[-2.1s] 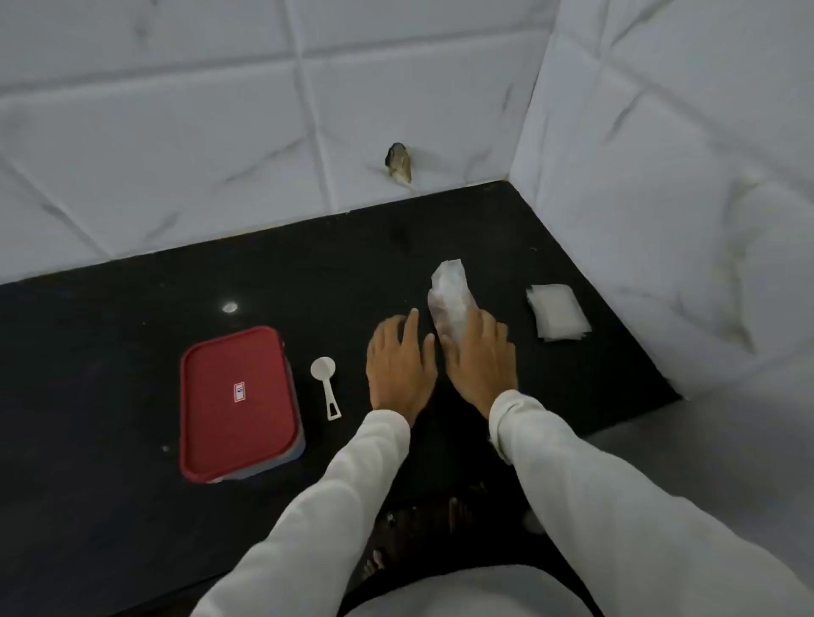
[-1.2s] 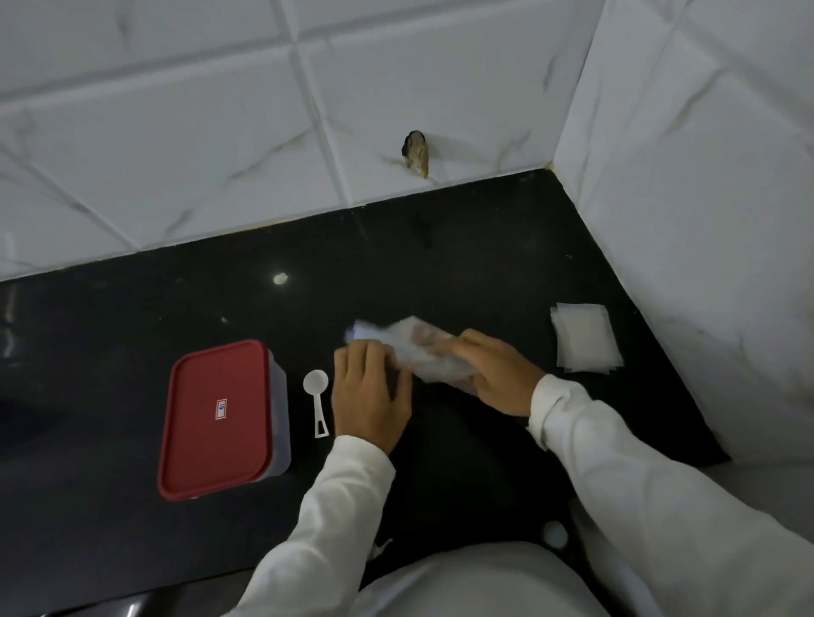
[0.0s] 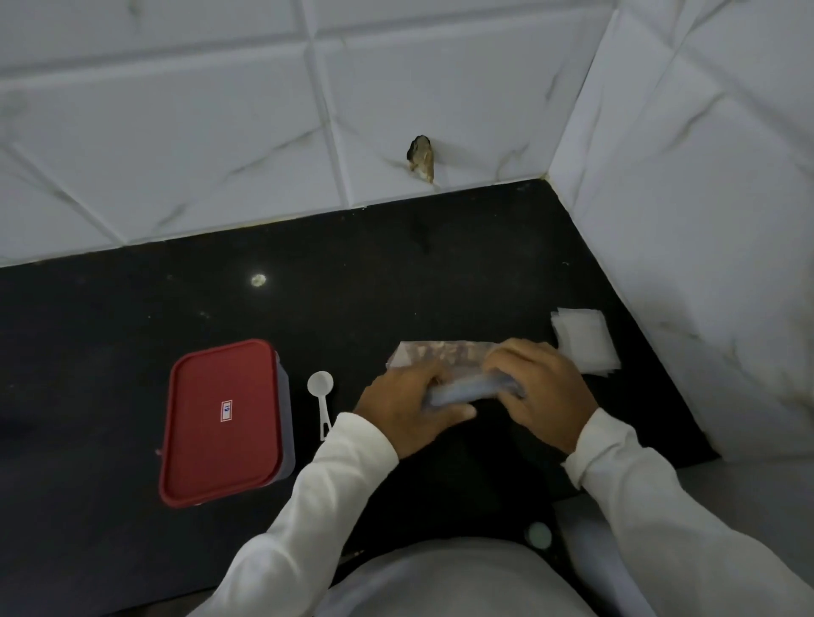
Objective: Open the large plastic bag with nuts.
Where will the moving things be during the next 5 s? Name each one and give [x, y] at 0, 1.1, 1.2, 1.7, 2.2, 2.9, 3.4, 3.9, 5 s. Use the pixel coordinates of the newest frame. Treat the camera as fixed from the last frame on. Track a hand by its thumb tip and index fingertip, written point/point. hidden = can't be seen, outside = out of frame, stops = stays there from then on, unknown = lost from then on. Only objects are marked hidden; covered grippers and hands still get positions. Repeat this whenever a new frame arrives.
large zip bag of nuts: [452, 371] [462, 359] [464, 356] [450, 363] [450, 352] [447, 326] [453, 347] [458, 347] [449, 362]
left hand: [466, 403]/[450, 388] [466, 285]/[472, 298] [466, 290]/[471, 303] [443, 304]/[442, 328] [452, 299]/[445, 299] [408, 293]/[418, 293] [424, 337]/[418, 363] [423, 357]/[427, 341] [398, 324]/[414, 325]
right hand: [498, 387]/[486, 375] [471, 305]/[462, 284] [472, 307]/[466, 292] [455, 330]/[460, 344] [446, 322]/[450, 311] [488, 297]/[470, 286] [456, 347]/[485, 328] [493, 357]/[484, 346] [503, 339]/[487, 334]

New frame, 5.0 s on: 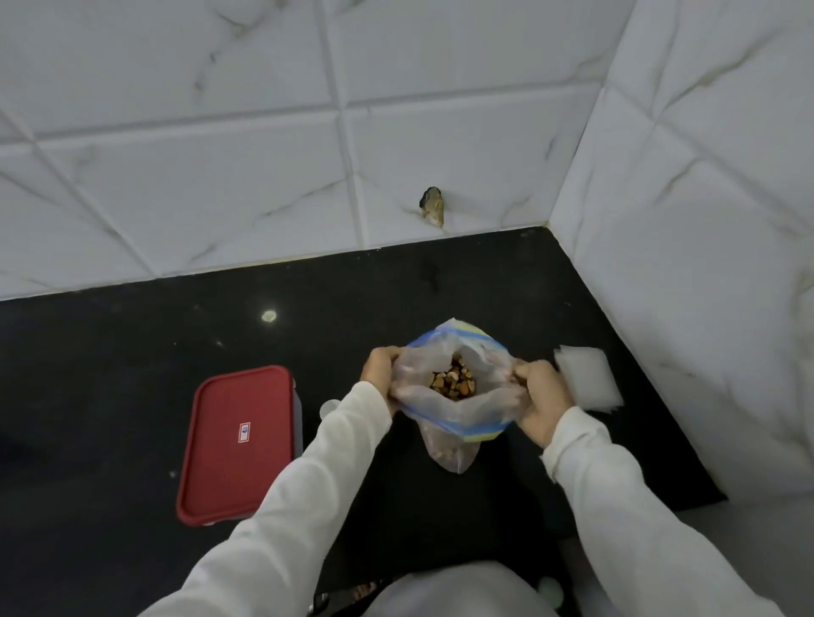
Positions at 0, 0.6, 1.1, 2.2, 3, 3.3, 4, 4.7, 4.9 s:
large zip bag of nuts: [457, 392] [460, 384] [459, 387] [452, 381] [456, 389] [457, 383] [462, 401] [456, 408] [457, 409]
left hand: [409, 354]/[424, 357] [443, 306]/[451, 317] [446, 317]/[431, 326] [455, 417]/[421, 410] [417, 426]/[423, 421] [428, 420]/[434, 413] [460, 366]/[449, 342] [439, 344]/[439, 345] [447, 359]/[443, 339]
right hand: [508, 372]/[493, 367] [491, 312]/[473, 315] [465, 321]/[490, 305] [441, 391]/[471, 401] [474, 415]/[475, 410] [469, 425]/[461, 409] [477, 360]/[503, 337] [473, 342]/[479, 337] [460, 372]/[462, 340]

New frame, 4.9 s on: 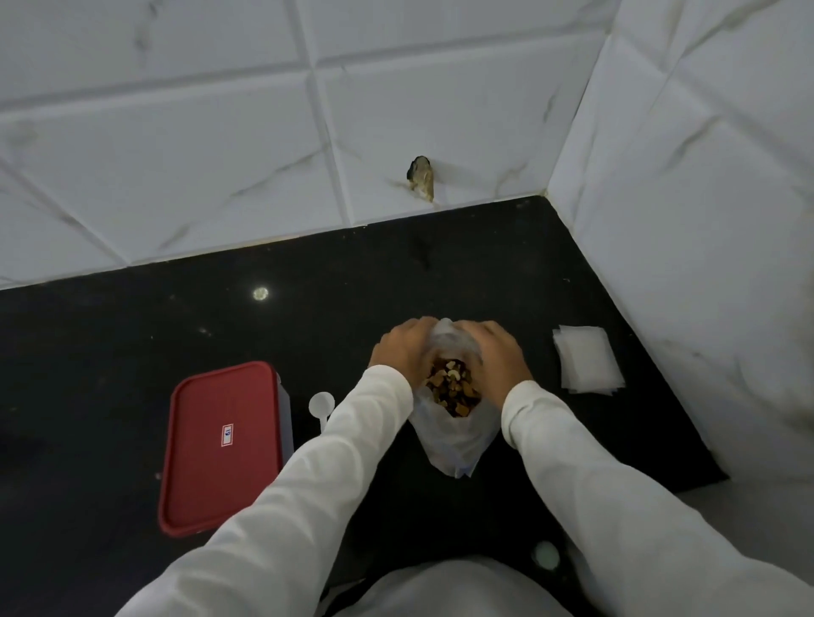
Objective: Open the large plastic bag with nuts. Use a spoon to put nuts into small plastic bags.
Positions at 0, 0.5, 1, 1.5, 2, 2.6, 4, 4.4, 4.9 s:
left hand: [441, 346]/[436, 324] [434, 318]/[431, 327] [412, 368]/[405, 361] [437, 365]/[404, 380] [434, 422]/[425, 415] [428, 406]/[410, 416] [408, 368]/[400, 375] [416, 406]/[406, 405] [536, 362]/[532, 355]
right hand: [454, 359]/[456, 325] [463, 337]/[469, 345] [487, 362]/[485, 351] [479, 360]/[498, 375] [475, 430]/[474, 420] [464, 403]/[486, 409] [478, 360]/[482, 359] [503, 395]/[499, 388] [588, 371]/[589, 361]

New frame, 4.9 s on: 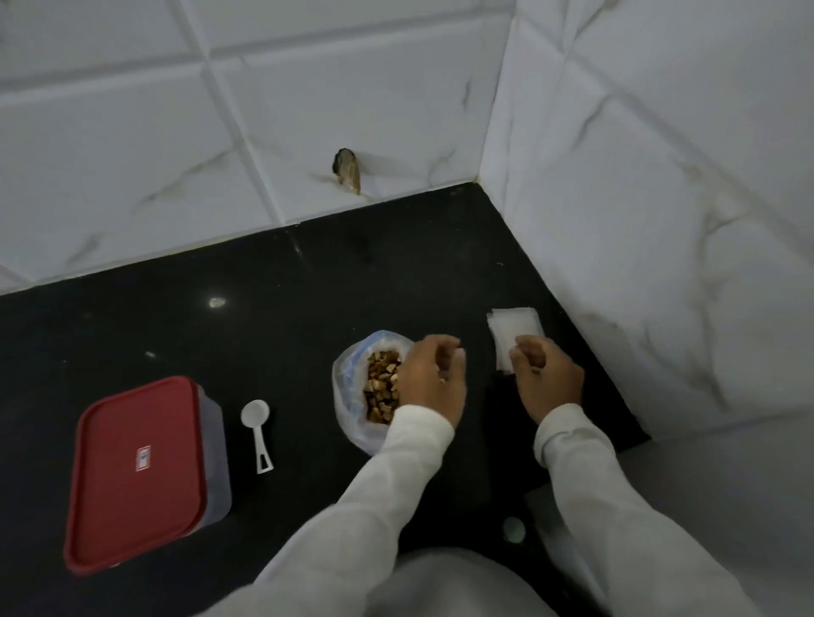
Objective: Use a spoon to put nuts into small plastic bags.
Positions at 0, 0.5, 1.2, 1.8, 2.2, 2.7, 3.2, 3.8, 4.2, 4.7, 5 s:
small clear plastic bag: hidden [517, 336] [520, 335] [430, 347] [282, 411] [293, 436] [311, 433] [313, 433] [320, 427] [321, 425] [310, 418]
left hand: [459, 349]/[456, 342] [501, 343]/[497, 332] [512, 335]/[502, 331] [412, 346]/[405, 340] [270, 419]/[267, 422] [274, 468]/[280, 441] [295, 432]/[302, 433] [308, 424]/[308, 427] [311, 422]/[315, 421] [303, 427]/[303, 422] [317, 431]/[317, 425]
right hand: [515, 352]/[516, 342] [522, 347]/[540, 331] [527, 346]/[543, 324] [447, 344]/[449, 335] [316, 402]/[325, 401] [296, 431]/[296, 432] [308, 434]/[306, 434] [314, 433]/[308, 435] [324, 425]/[322, 430] [337, 413]/[341, 416] [319, 428]/[331, 390]

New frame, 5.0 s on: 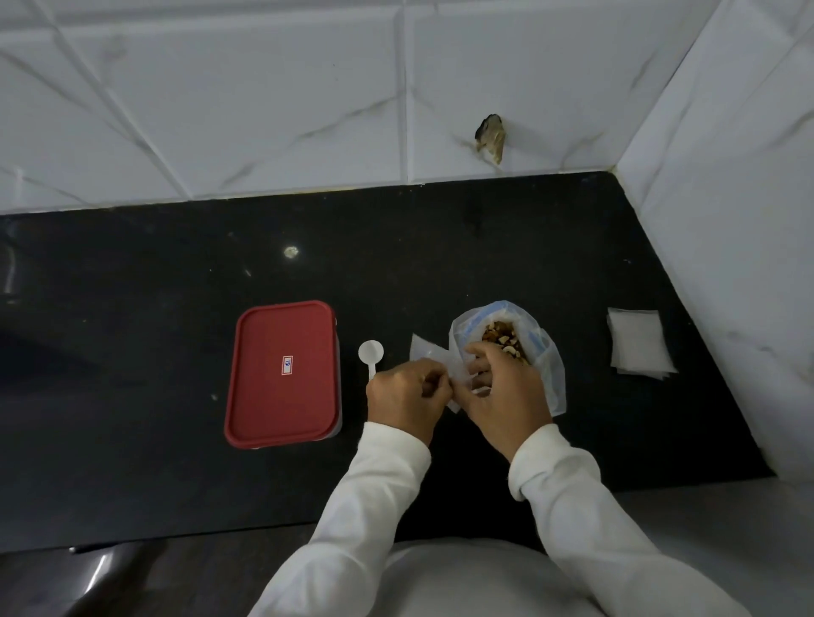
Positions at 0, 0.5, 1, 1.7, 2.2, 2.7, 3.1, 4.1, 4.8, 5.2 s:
white plastic measuring spoon: [371, 359] [371, 359] [371, 359] [371, 359] [428, 358] [490, 356] [542, 355] [527, 360] [529, 331] [508, 331]
small clear plastic bag: [438, 365] [443, 361] [433, 373] [421, 359] [388, 336] [378, 326] [413, 344] [449, 354] [460, 350] [460, 355]
left hand: [446, 379]/[447, 373] [424, 333]/[422, 337] [410, 332]/[453, 355] [406, 346]/[421, 343] [376, 320]/[395, 316] [372, 316]/[384, 310] [407, 330]/[426, 331] [444, 341]/[456, 342] [446, 333]/[456, 335] [455, 339]/[451, 339]
right hand: [450, 376]/[463, 344] [469, 353]/[473, 337] [449, 352]/[453, 326] [456, 333]/[458, 346] [378, 387]/[387, 382] [388, 371]/[394, 377] [555, 371]/[551, 364] [540, 361]/[535, 358] [544, 335]/[540, 328] [525, 332]/[520, 326]

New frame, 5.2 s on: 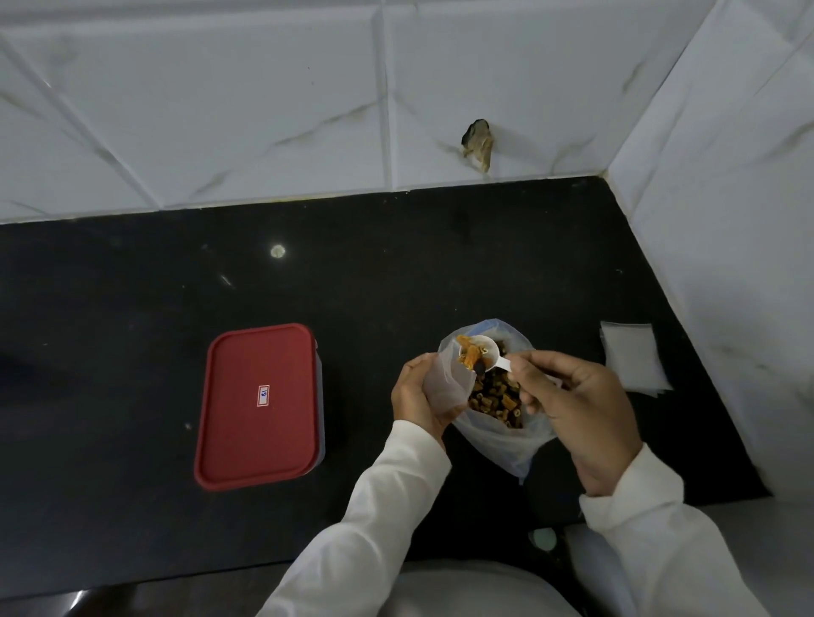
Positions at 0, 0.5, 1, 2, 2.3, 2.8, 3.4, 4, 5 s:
white plastic measuring spoon: [499, 361] [495, 367] [497, 368] [524, 340] [531, 341] [537, 344] [533, 337] [568, 330] [511, 386]
small clear plastic bag: [449, 378] [447, 377] [453, 373] [495, 361] [500, 358] [496, 357] [502, 347] [468, 340] [453, 367]
left hand: [443, 362]/[439, 360] [428, 358]/[434, 351] [444, 350]/[444, 346] [480, 343]/[490, 348] [481, 337]/[492, 350] [481, 335]/[494, 344] [483, 325]/[501, 334] [452, 319]/[483, 328] [438, 350]/[457, 354]
right hand: [516, 363]/[511, 357] [512, 364]/[507, 358] [508, 364]/[502, 356] [535, 417]/[537, 373] [548, 396]/[544, 359] [557, 368]/[552, 349] [546, 362]/[546, 343] [580, 335]/[573, 324] [518, 383]/[511, 387]

